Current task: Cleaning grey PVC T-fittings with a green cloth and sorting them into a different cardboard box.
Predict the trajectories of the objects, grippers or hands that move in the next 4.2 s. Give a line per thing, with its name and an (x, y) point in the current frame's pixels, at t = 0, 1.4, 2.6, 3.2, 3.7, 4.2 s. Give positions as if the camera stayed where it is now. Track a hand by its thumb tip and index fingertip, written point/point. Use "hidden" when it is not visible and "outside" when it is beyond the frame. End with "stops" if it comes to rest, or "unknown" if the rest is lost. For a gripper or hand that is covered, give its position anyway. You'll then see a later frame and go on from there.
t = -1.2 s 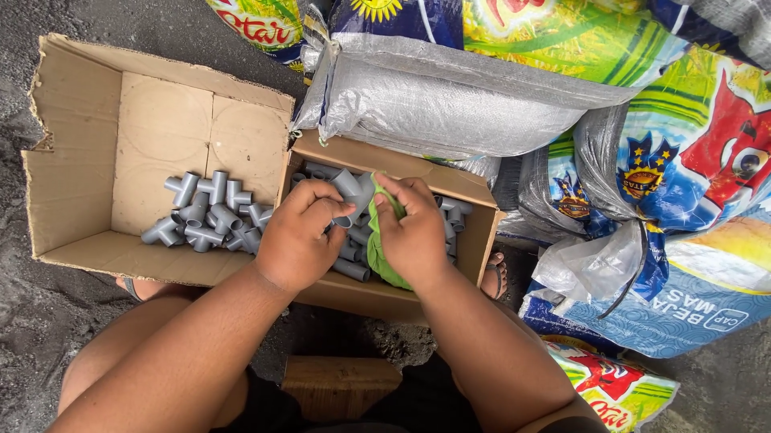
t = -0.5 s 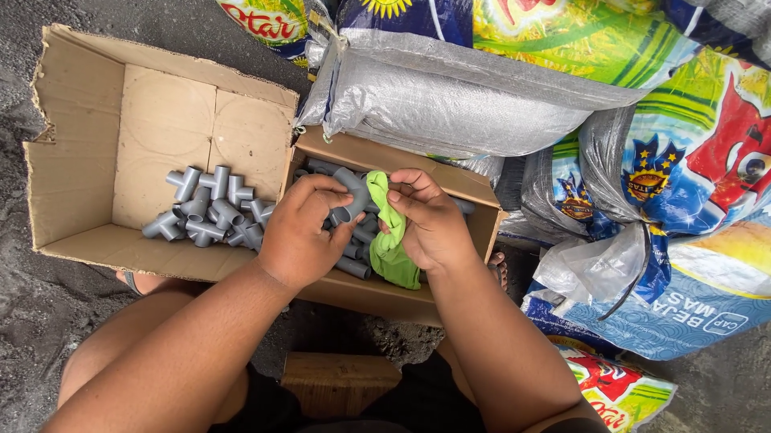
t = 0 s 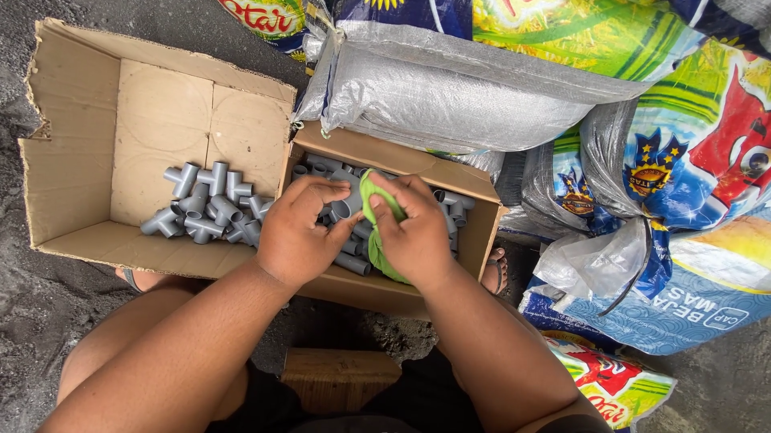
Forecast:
green cloth: (378, 223) (367, 239) (385, 252) (458, 251) (468, 245) (459, 252)
grey PVC T-fitting: (347, 197) (353, 197) (197, 227) stops
left hand: (357, 207)/(347, 191) (341, 215)/(331, 201) (342, 227)/(336, 218) (351, 229)/(358, 205) (389, 195)/(370, 179) (379, 216)/(374, 202)
right hand: (378, 195)/(374, 172) (357, 198)/(361, 167) (385, 219)/(376, 196) (485, 230)/(480, 211) (490, 237)/(487, 218) (476, 242)/(475, 221)

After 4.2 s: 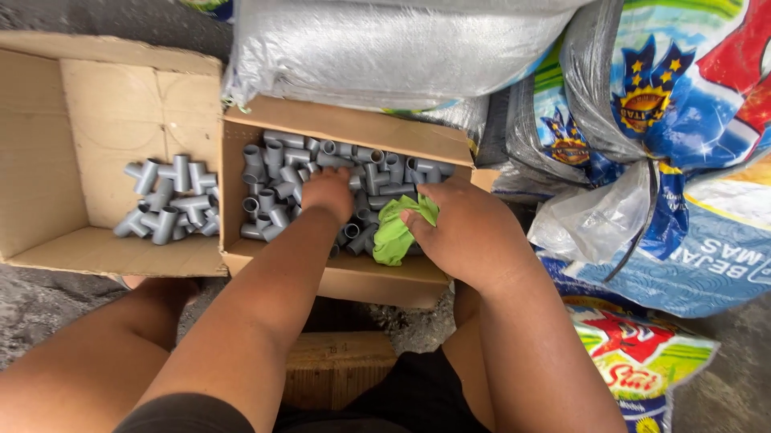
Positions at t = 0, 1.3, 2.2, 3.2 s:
green cloth: (400, 226) (309, 288) (277, 190) (310, 210)
grey PVC T-fitting: hidden (256, 224) (246, 157) (274, 156)
left hand: (345, 191)/(341, 176) (275, 242)/(278, 201) (224, 168)/(245, 115) (287, 182)/(262, 150)
right hand: (414, 213)/(420, 187) (297, 255)/(268, 233) (273, 168)/(254, 139) (301, 151)/(300, 129)

